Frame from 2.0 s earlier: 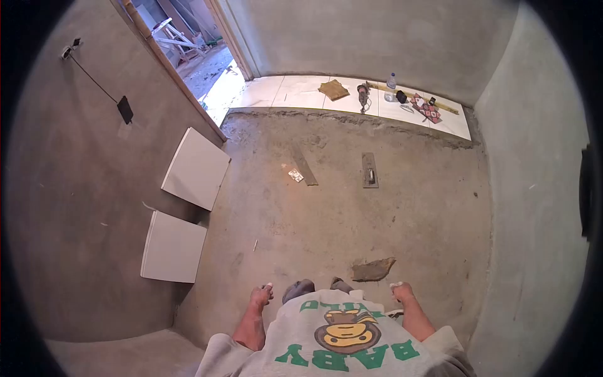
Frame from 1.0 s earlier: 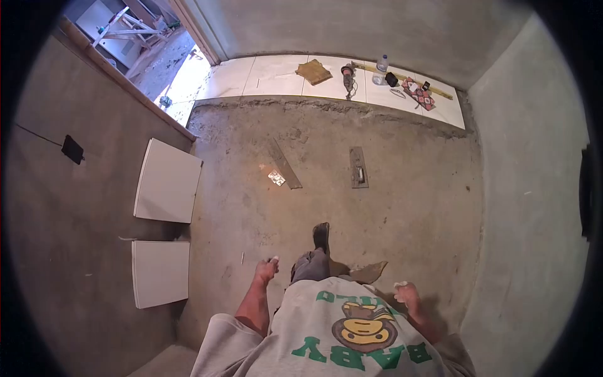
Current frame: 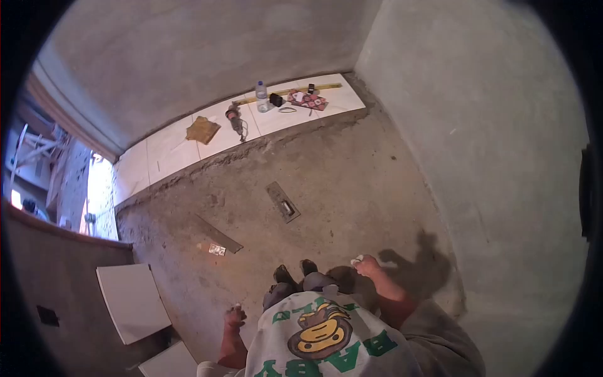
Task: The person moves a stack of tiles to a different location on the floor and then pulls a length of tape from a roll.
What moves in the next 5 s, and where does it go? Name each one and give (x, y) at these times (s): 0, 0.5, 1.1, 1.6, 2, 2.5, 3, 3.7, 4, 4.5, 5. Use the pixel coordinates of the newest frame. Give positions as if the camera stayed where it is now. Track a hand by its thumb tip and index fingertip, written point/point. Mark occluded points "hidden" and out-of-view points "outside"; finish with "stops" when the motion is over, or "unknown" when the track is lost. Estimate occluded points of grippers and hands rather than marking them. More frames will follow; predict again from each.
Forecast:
spool of string line: hidden hidden (412, 308) (412, 308) (412, 308) (412, 308) (412, 308) (413, 290) (425, 267) (432, 201) (408, 185)
left hand: (240, 306)/(242, 309) (244, 269)/(245, 272) (272, 261)/(270, 265) (263, 238)/(256, 228) (270, 257)/(266, 259) (308, 259)/(302, 263) (415, 273)/(407, 269) (408, 270)/(401, 266) (433, 262)/(426, 250) (446, 197)/(437, 192) (421, 182)/(408, 183)
right hand: (352, 263)/(356, 263) (364, 284)/(367, 282) (396, 238)/(395, 239) (378, 314)/(377, 318) (343, 357)/(335, 362) (388, 351)/(383, 353) (413, 318)/(411, 321) (413, 293)/(412, 298) (424, 269)/(425, 267) (444, 217)/(437, 220) (444, 167)/(441, 169)

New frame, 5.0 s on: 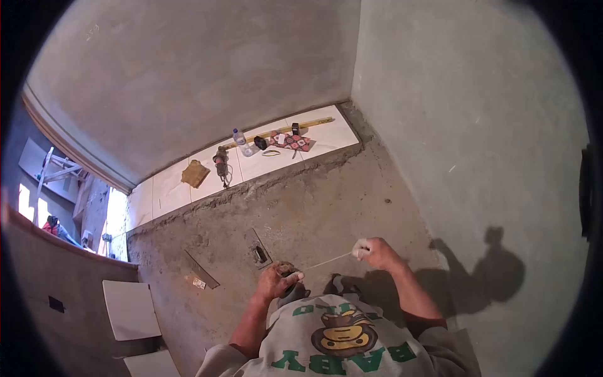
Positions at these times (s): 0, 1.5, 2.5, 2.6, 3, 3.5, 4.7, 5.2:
spool of string line: (286, 278) (324, 255) (316, 255) (315, 253) (319, 251) (325, 252) (324, 253) (324, 263)
left hand: (303, 277)/(297, 272) (331, 243)/(327, 245) (320, 242)/(316, 242) (320, 239)/(315, 237) (329, 242)/(325, 236) (329, 238)/(324, 239) (331, 238)/(326, 236) (327, 243)/(327, 248)
right hand: (358, 254)/(358, 254) (339, 230)/(338, 234) (335, 229)/(335, 228) (333, 233)/(333, 232) (333, 233)/(335, 234) (338, 229)/(336, 228) (339, 236)/(339, 234) (338, 239)/(335, 235)

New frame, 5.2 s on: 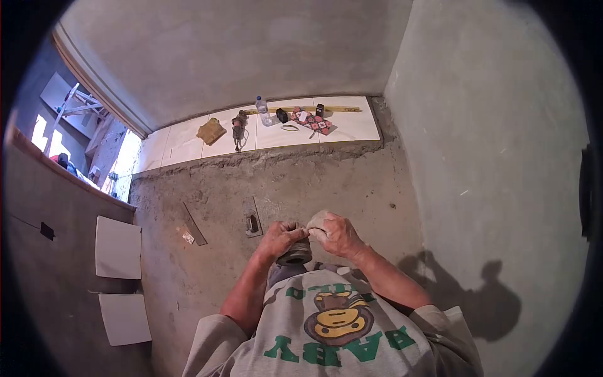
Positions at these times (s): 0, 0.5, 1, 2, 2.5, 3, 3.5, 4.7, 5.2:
spool of string line: (296, 251) (294, 250) (297, 244) (299, 244) (290, 256) (283, 248) (282, 240) stops
left hand: (305, 232)/(304, 236) (302, 235)/(300, 239) (304, 233)/(301, 232) (305, 230)/(303, 231) (300, 243)/(297, 238) (288, 238)/(286, 232) (286, 226)/(282, 224) stops
right hand: (315, 231)/(313, 226) (312, 232)/(313, 230) (313, 232)/(314, 235) (316, 230)/(317, 227) (307, 243)/(309, 241) (304, 236)/(307, 237) (303, 230)/(303, 232) (307, 223)/(301, 221) (306, 224)/(300, 223)

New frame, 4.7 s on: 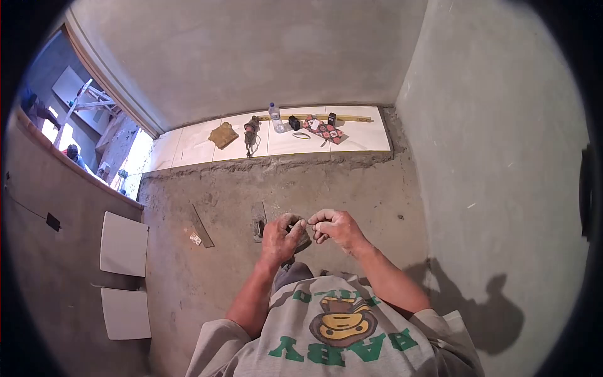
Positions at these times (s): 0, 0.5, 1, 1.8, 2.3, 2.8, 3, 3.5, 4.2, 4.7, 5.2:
left hand: (304, 224)/(298, 223) (300, 223)/(295, 222) (298, 225)/(293, 225) (296, 230)/(291, 229) (293, 229)/(288, 228) (299, 230)/(294, 228) (293, 225)/(288, 225) (300, 226)/(295, 224) (308, 232)/(304, 228) (307, 232)/(303, 228) (306, 235)/(302, 237)
right hand: (321, 225)/(314, 223) (320, 226)/(313, 225) (320, 229)/(315, 228) (312, 231)/(312, 231) (314, 233)/(316, 234) (321, 232)/(323, 232) (320, 230)/(322, 231) (309, 230)/(312, 232) (316, 223)/(314, 231) (313, 224)/(312, 231) (314, 232)/(314, 230)

